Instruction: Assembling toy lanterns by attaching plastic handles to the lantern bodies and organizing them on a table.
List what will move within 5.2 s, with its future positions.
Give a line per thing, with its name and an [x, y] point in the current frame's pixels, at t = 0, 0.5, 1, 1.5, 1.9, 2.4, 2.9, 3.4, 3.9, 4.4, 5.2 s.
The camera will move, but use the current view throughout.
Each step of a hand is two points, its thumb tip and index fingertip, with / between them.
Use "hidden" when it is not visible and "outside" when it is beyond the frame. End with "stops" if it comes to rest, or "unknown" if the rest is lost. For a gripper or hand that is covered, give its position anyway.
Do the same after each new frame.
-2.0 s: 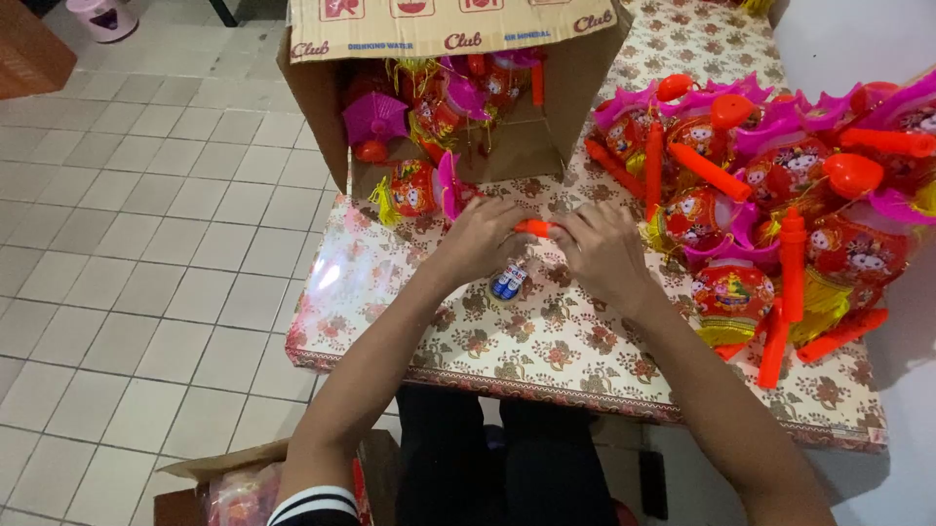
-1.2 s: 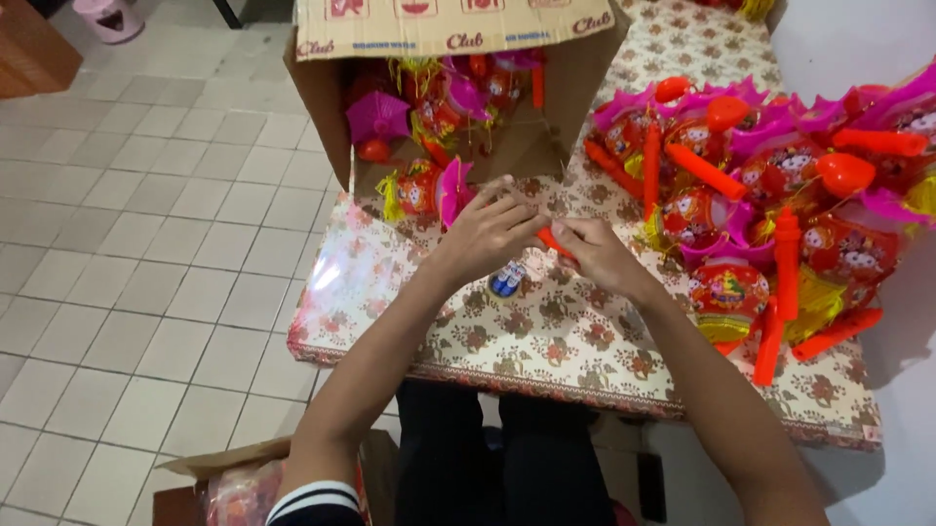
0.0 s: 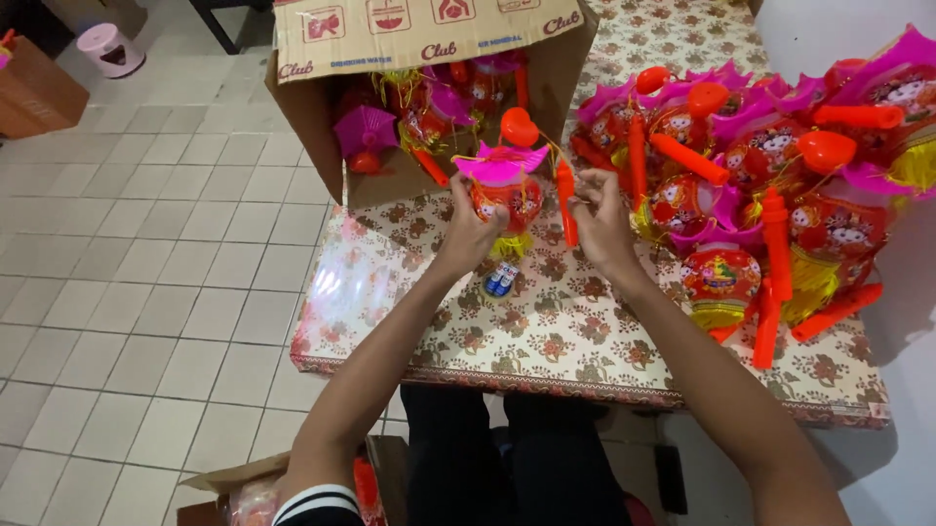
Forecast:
red toy lantern with pink roof: [505, 194] [517, 195] [525, 197] [520, 199] [498, 186] [483, 178] [509, 188] [495, 205] [483, 180] [739, 199] [775, 223]
orange plastic lantern handle: [567, 202] [575, 181] hidden hidden hidden hidden hidden hidden [575, 171] [862, 195] hidden
left hand: [506, 205]/[479, 173] [533, 230]/[500, 168] [509, 212]/[500, 172] [540, 240]/[490, 181] [529, 220]/[468, 175] [516, 210]/[451, 173] [512, 211]/[495, 159] [454, 200]/[472, 173] [452, 171]/[479, 160] [736, 232]/[706, 159] [807, 254]/[750, 194]
right hand: [569, 200]/[581, 178] [540, 215]/[550, 210] [566, 202]/[560, 198] [558, 207]/[564, 181] [547, 224]/[550, 220] [520, 245]/[529, 249] [561, 203]/[564, 181] [551, 205]/[569, 168] [588, 201]/[574, 182] [816, 248]/[897, 192] [810, 256]/[887, 214]

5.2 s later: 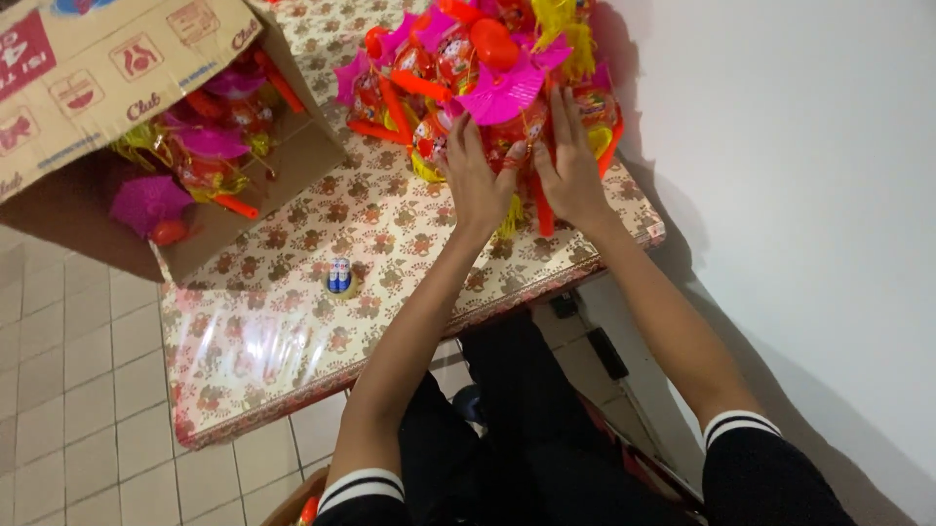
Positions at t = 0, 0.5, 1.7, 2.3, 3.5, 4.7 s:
red toy lantern with pink roof: [205, 161] [205, 161] [205, 161] [218, 150] [245, 227] [198, 246]
left hand: [521, 142]/[475, 112] [521, 164]/[459, 120] [213, 226]/[206, 229] [229, 160]/[184, 152] [193, 211]/[200, 206] [152, 244]/[142, 218]
right hand: [534, 140]/[557, 86] [534, 158]/[540, 112] [303, 231]/[305, 209] [313, 227]/[328, 222] [286, 226]/[285, 181] [260, 221]/[252, 200]

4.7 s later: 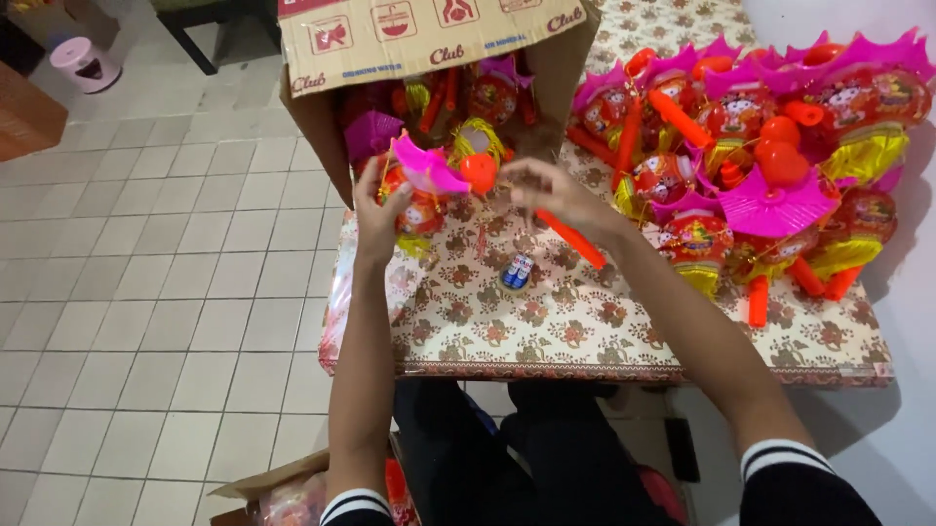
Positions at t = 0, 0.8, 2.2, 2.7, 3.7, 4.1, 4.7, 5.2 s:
red toy lantern with pink roof: [415, 196] [400, 239] stops
orange plastic lantern handle: [570, 238] [527, 223] [530, 218] [533, 216] [535, 221] [568, 204] [482, 200] [489, 197]
left hand: [414, 186]/[406, 157] [422, 258]/[381, 199] [515, 226]/[516, 218] [520, 223]/[518, 214] [526, 224]/[523, 221] [518, 227]/[516, 213] [502, 211]/[493, 188] [509, 206]/[498, 183]
right hand: [509, 202]/[498, 176] [530, 235]/[524, 217] [530, 226]/[533, 210] [540, 225]/[542, 209] [533, 231]/[534, 215] [558, 203]/[566, 175] [525, 230]/[524, 200] [514, 271]/[516, 258]

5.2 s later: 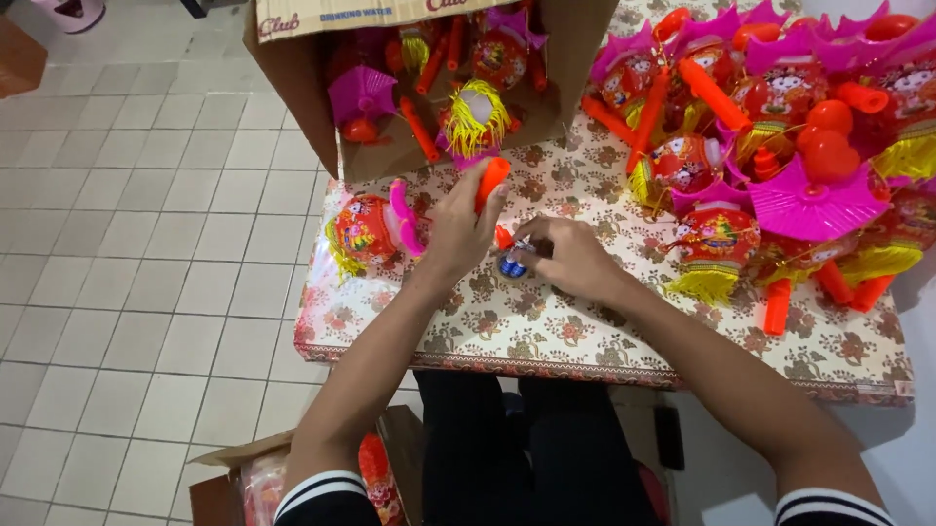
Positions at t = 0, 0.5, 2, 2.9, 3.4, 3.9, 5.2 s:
orange plastic lantern handle: [490, 181] [519, 198] [538, 223] [558, 213] [547, 219] [546, 221] [539, 209]
pair of blue and white batteries: [515, 259] [570, 194] [561, 221] [543, 204] hidden hidden hidden
left hand: [511, 192]/[501, 165] [527, 212]/[527, 184] [542, 236]/[536, 214] [525, 219]/[530, 202] [529, 227]/[533, 213] [534, 231]/[540, 210] [527, 216]/[530, 200]
right hand: [512, 265]/[516, 251] [586, 193]/[593, 182] [543, 232]/[548, 207] [536, 218]/[539, 197] [540, 235]/[546, 213] [537, 235]/[544, 216] [542, 220]/[546, 205]

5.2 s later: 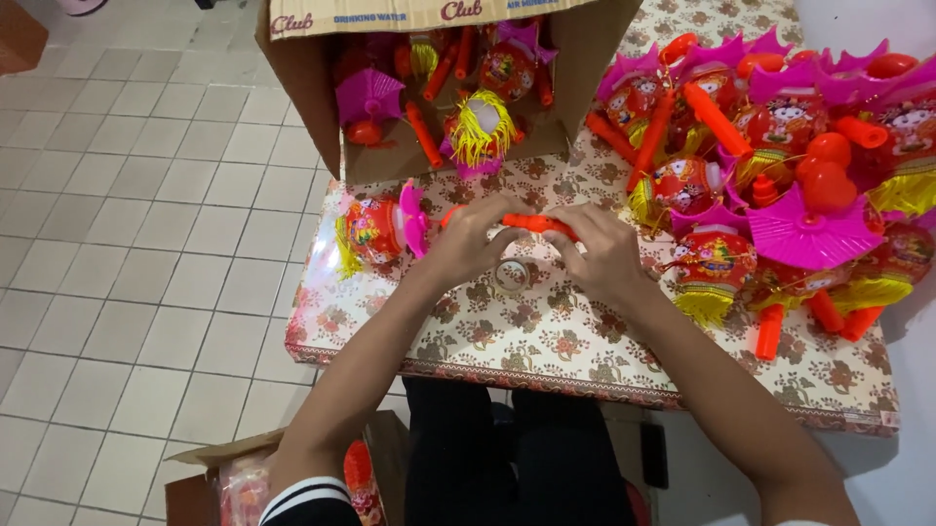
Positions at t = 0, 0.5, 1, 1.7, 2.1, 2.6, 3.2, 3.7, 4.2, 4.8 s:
red toy lantern with pink roof: [382, 229] [382, 229] [382, 229] [382, 229] [382, 229] [382, 229] [441, 224] [527, 173] [535, 179] [540, 189]
orange plastic lantern handle: [541, 224] [543, 223] [539, 224] [550, 236] [542, 242] [556, 254] [567, 222] [604, 182] [643, 169] [614, 187]
left hand: [529, 231]/[533, 215] [530, 232]/[532, 216] [529, 233]/[531, 217] [535, 242]/[536, 228] [537, 245]/[535, 233] [542, 261]/[539, 247] [455, 265]/[420, 185] [535, 207]/[497, 147] [529, 190]/[510, 145] [564, 214]/[529, 157]
right hand: [543, 235]/[549, 220] [542, 233]/[548, 217] [540, 235]/[547, 222] [541, 246]/[541, 232] [553, 234]/[542, 258] [553, 236]/[561, 278] [573, 208]/[555, 211] [609, 192]/[597, 174] [653, 169]/[625, 176] [621, 187]/[605, 171]

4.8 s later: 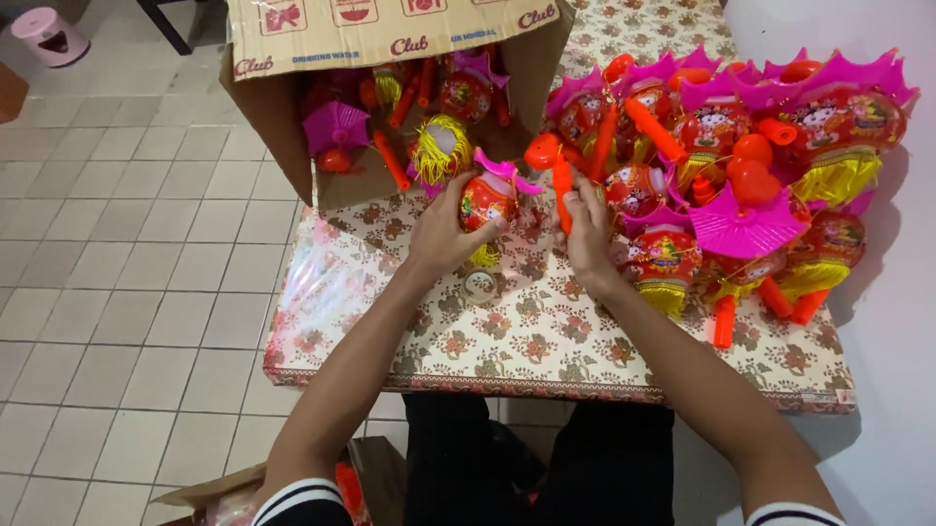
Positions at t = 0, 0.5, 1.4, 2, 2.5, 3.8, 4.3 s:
red toy lantern with pink roof: [490, 200] [451, 181] [398, 211] [379, 206] stops
orange plastic lantern handle: [563, 194] [542, 197] [516, 224] [502, 236] [509, 235] stops
left hand: [515, 222]/[482, 172] [466, 211]/[439, 158] [416, 189]/[423, 168] [499, 248]/[488, 232] [500, 242]/[498, 228] [497, 238]/[486, 236] [498, 239]/[490, 236]
right hand: [568, 194]/[554, 180] [546, 208]/[535, 202] [516, 241]/[515, 236] [501, 240]/[504, 232] [502, 251]/[497, 219] [503, 254]/[502, 232] [509, 258]/[509, 233]

